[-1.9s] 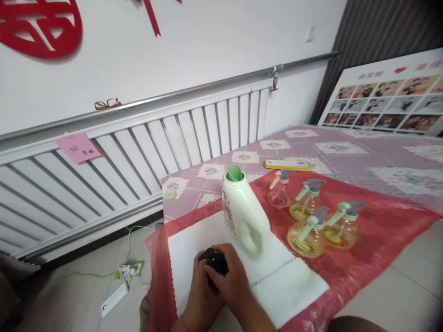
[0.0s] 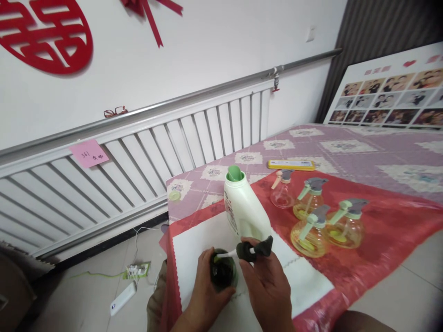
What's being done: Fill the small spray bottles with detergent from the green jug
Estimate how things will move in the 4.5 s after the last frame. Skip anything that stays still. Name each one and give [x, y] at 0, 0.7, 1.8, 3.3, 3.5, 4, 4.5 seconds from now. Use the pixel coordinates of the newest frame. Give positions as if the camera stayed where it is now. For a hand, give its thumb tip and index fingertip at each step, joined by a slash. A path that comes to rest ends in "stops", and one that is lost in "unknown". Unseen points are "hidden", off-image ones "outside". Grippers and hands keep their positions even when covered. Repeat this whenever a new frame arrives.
dark green round bottle: [224, 272] hidden [219, 268] [219, 268] [219, 268] [221, 267] [213, 253]
black pump head with tube: [249, 251] [211, 273] [186, 243] stops
left hand: [227, 288]/[213, 250] [193, 291]/[200, 266] [180, 246]/[180, 247] [182, 247]/[174, 238] [196, 263]/[192, 245] [226, 289]/[209, 248] [218, 270]/[202, 238]
right hand: [244, 258]/[246, 241] [216, 271]/[206, 260] [227, 264]/[219, 254] [268, 243]/[277, 230] [262, 240]/[268, 228] [258, 241]/[264, 232] [258, 241]/[264, 232]

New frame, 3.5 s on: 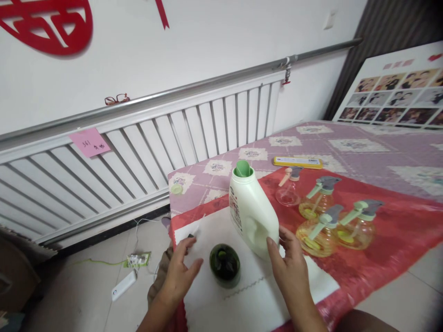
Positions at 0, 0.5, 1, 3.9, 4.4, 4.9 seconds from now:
dark green round bottle: [225, 264] [226, 263] [217, 249] [213, 251] stops
light green detergent jug: [253, 210] [254, 212] [253, 212] [263, 301] [255, 297] [245, 291]
left hand: [199, 258]/[195, 239] [229, 284]/[212, 243] [221, 265]/[204, 233] [223, 268]/[209, 232] stops
right hand: [269, 238]/[276, 227] [264, 238]/[269, 230] [264, 239]/[270, 229] [251, 228]/[273, 236] [249, 228]/[272, 230] unknown

